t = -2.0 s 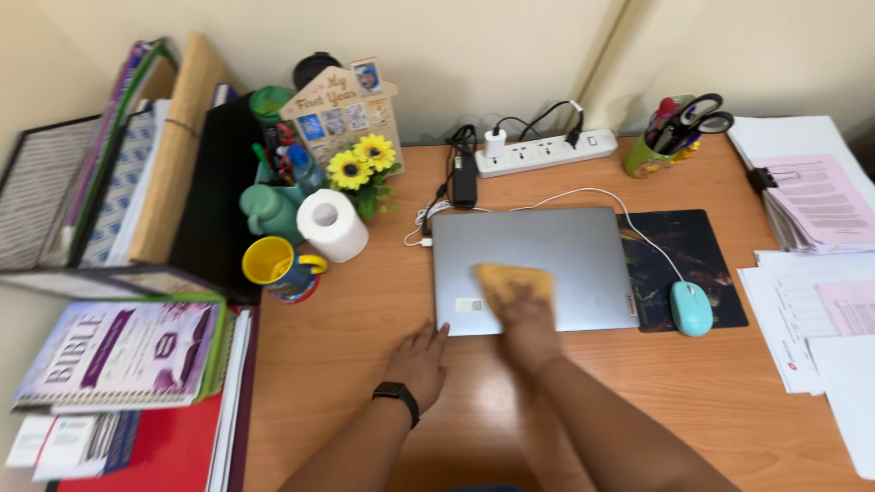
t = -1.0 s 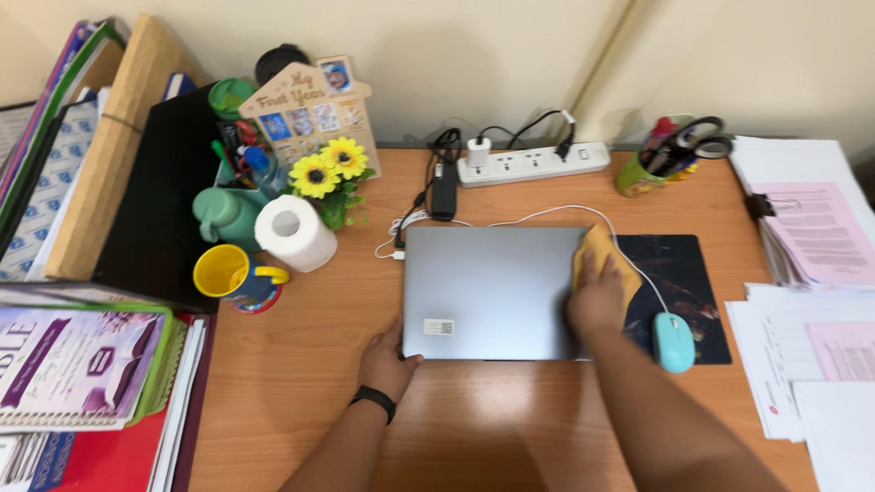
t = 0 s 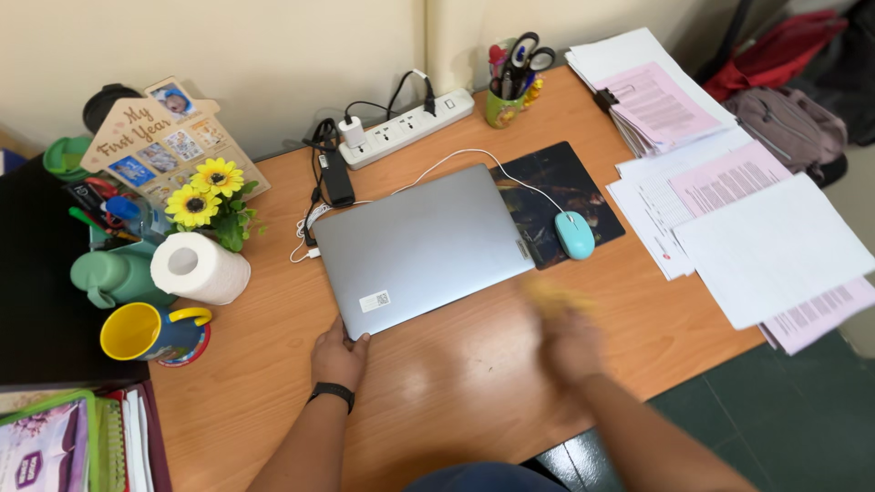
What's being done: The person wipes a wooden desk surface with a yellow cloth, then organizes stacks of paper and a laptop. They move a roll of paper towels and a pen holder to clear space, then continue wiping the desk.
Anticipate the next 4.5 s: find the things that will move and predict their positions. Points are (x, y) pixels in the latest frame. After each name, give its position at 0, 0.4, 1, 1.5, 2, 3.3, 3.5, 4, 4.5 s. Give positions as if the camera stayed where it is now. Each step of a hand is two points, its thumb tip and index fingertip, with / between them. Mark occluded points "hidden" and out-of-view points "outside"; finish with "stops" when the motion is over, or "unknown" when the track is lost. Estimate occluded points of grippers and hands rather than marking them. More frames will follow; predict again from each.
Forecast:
yellow cloth: (555, 297) (529, 326) (699, 357) (637, 347) (560, 315) (593, 331) stops
blank white sheet of paper: (772, 249) (772, 249) (772, 249) (772, 249) (772, 249) (764, 246) (762, 226) (605, 246) (392, 377)
left hand: (366, 338)/(343, 312) (382, 385)/(366, 348) (407, 414)/(383, 357) (433, 394)/(410, 344) (551, 404)/(523, 351) (604, 344)/(561, 311) (639, 335)/(580, 303) (591, 332)/(574, 317) outside/(366, 486)
right hand: (555, 338)/(551, 328) (528, 372)/(522, 352) (660, 354)/(671, 342) (638, 392)/(623, 352) (596, 363)/(564, 332) (841, 218)/(836, 211) (852, 186)/(841, 180) (657, 170)/(644, 166) (432, 291)/(415, 278)

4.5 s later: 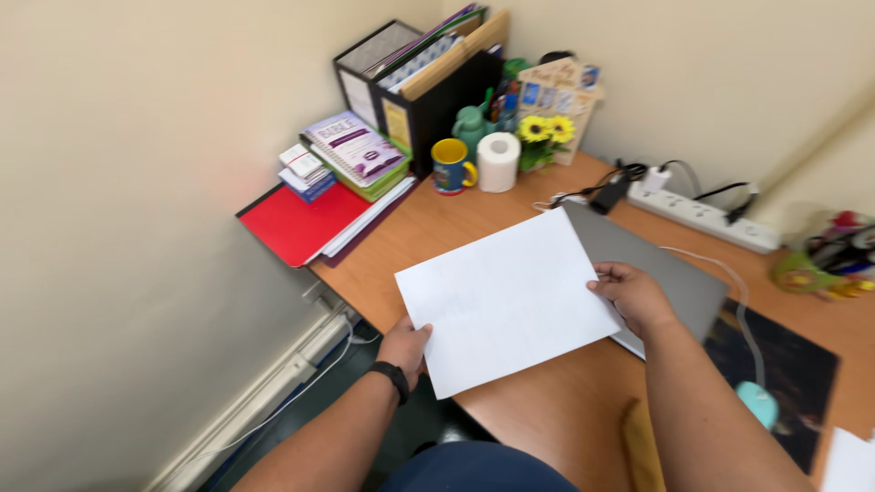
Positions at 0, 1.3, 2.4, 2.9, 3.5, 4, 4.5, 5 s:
blank white sheet of paper: (506, 301) (423, 254) (410, 241) stops
left hand: (428, 326)/(434, 319) (411, 303)/(399, 272) (505, 337)/(495, 286) (664, 437)/(657, 380) outside/(751, 456) outside/(798, 481) outside outside
right hand: (588, 285)/(587, 270) (519, 372)/(524, 360) (660, 420)/(666, 402) outside outside outside outside outside

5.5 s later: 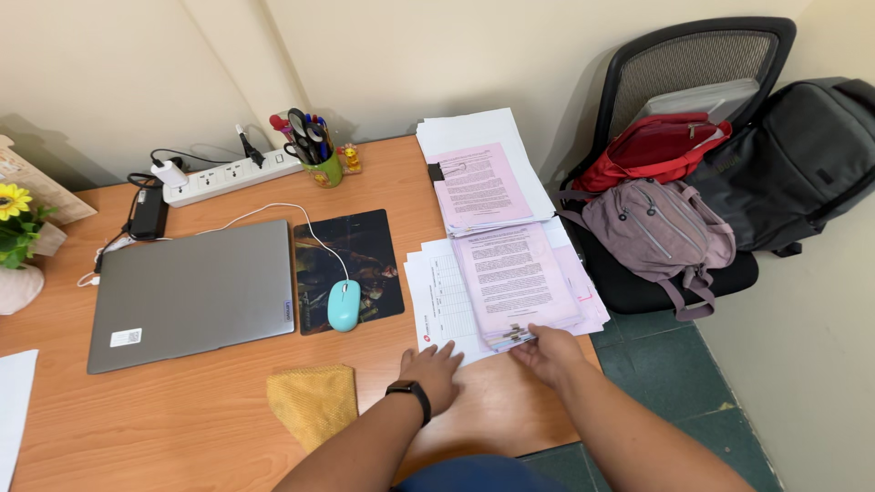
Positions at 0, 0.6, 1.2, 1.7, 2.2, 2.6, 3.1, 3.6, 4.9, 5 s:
pink paper stack with small clips: (515, 284) (514, 278) (530, 288) (538, 311) (460, 300) (33, 473) outside outside outside outside
loose pile of white and pink papers: (448, 298) (448, 298) (472, 301) (480, 317) (379, 328) outside outside outside outside outside
left hand: (460, 387)/(459, 354) (498, 324)/(466, 305) (459, 340)/(425, 312) (471, 364)/(455, 338) (322, 373)/(313, 360) outside/(112, 475) outside outside outside outside
right hand: (532, 325)/(524, 325) (566, 297)/(564, 279) (593, 311)/(586, 303) (607, 340)/(594, 313) (565, 304)/(551, 288) (291, 396)/(286, 361) (107, 443)/(129, 400) (70, 408)/(86, 381) (3, 419)/(33, 419) outside/(30, 419)

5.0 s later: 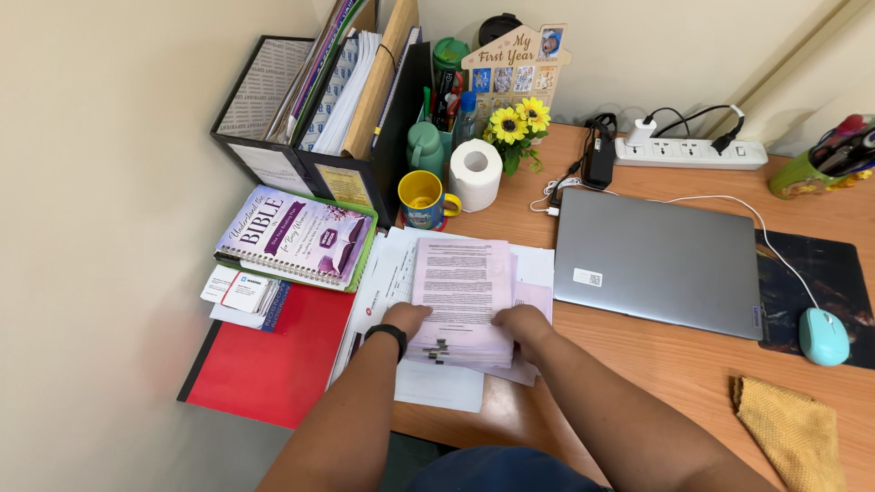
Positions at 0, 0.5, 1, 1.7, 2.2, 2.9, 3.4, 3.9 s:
pink paper stack with small clips: (462, 298) (468, 298) (469, 283) (463, 293) (466, 287) (459, 283) (417, 294) (420, 290)
left hand: (429, 309)/(421, 317) (428, 303)/(428, 318) (421, 281)/(428, 286) (405, 309)/(413, 301) (405, 310)/(404, 288) (416, 311)/(409, 300) (412, 329)/(410, 325) (413, 329)/(415, 325)
right hand: (494, 315)/(495, 316) (507, 323)/(497, 304) (508, 316)/(506, 287) (496, 334)/(500, 309) (519, 290)/(537, 245) (506, 288)/(512, 273) (501, 279)/(502, 230) (592, 373)/(596, 338)

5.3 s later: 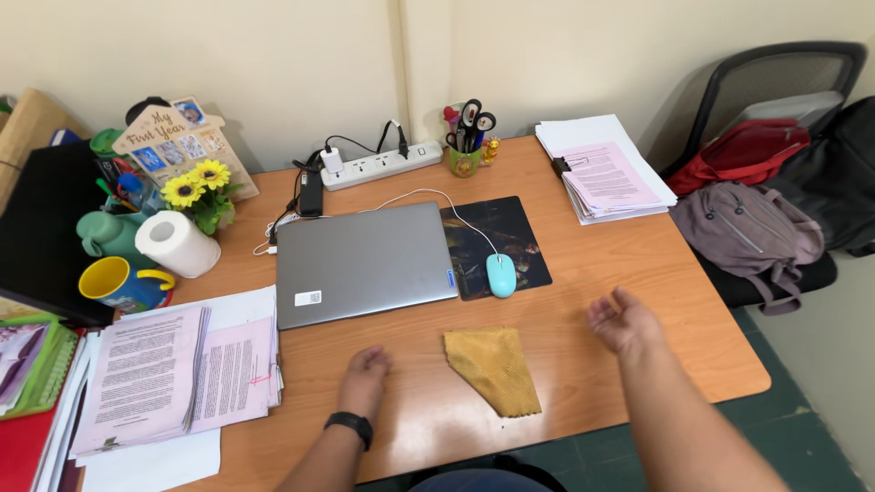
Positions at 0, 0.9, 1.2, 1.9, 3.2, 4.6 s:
paper stack with large black binder clip: (603, 168) (587, 179) (582, 187) (586, 277) (438, 340) (219, 344)
left hand: (386, 360)/(382, 350) (503, 326)/(497, 314) (518, 309)/(511, 296) (611, 284)/(600, 291) (353, 346)/(380, 316) outside/(45, 374)
right hand: (621, 290)/(613, 292) (628, 202)/(623, 204) (618, 216)/(615, 214) (644, 322)/(639, 324) (529, 317)/(509, 318) (245, 347)/(255, 318)

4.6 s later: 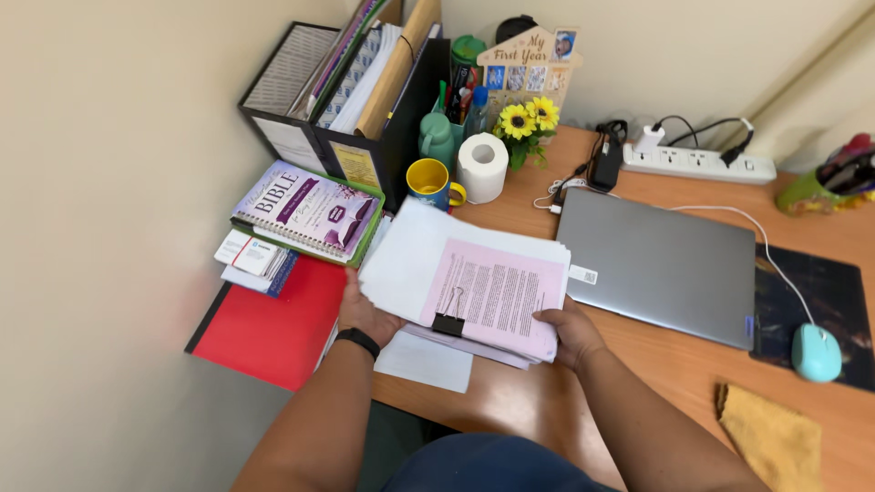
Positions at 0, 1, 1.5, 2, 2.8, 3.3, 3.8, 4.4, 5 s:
paper stack with large black binder clip: (468, 280) (465, 283) (465, 285) (455, 291) (450, 291) (438, 284) stops
left hand: (355, 270)/(390, 261) (382, 300)/(375, 284) (380, 303)/(372, 291) (370, 313)/(359, 300) (455, 319)/(454, 282) (456, 320)/(452, 282) (668, 324)/(671, 273) (837, 292)/(839, 245) (833, 288)/(829, 244)
right hand: (538, 318)/(539, 289) (526, 302)/(545, 285) (536, 318)/(545, 317) (525, 325)/(536, 318) (456, 319)/(465, 283) (477, 323)/(489, 282) (690, 329)/(721, 291) (857, 234)/outside outside

